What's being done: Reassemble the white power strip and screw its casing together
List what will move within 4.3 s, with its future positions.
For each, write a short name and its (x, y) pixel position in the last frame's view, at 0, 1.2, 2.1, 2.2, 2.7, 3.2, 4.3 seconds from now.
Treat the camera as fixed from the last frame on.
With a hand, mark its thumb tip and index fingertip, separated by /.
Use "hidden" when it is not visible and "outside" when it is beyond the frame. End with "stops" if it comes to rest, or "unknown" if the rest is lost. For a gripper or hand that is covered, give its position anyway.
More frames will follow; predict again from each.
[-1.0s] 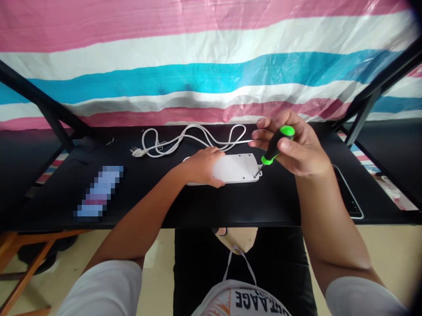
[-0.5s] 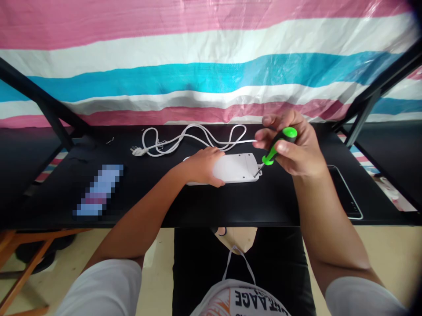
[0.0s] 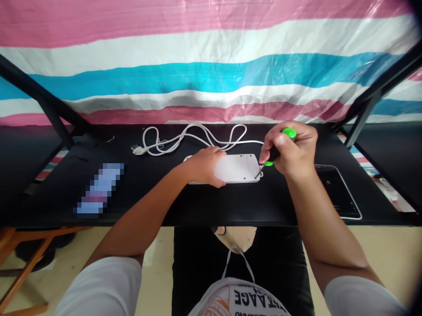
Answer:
green and black screwdriver: (274, 154) (287, 145) (282, 146) (277, 146) (229, 127) (230, 135) (220, 146)
white power strip: (225, 169) (224, 162) (231, 172) stops
left hand: (223, 185)/(227, 159) (223, 178)/(230, 150) (221, 193)/(218, 152) (213, 195)/(207, 155) (207, 195)/(201, 163) stops
right hand: (276, 136)/(271, 144) (308, 101)/(296, 122) (297, 113)/(290, 126) (297, 110)/(289, 124) (228, 58)/(232, 95) (228, 84)/(233, 111) (214, 115)/(208, 125)

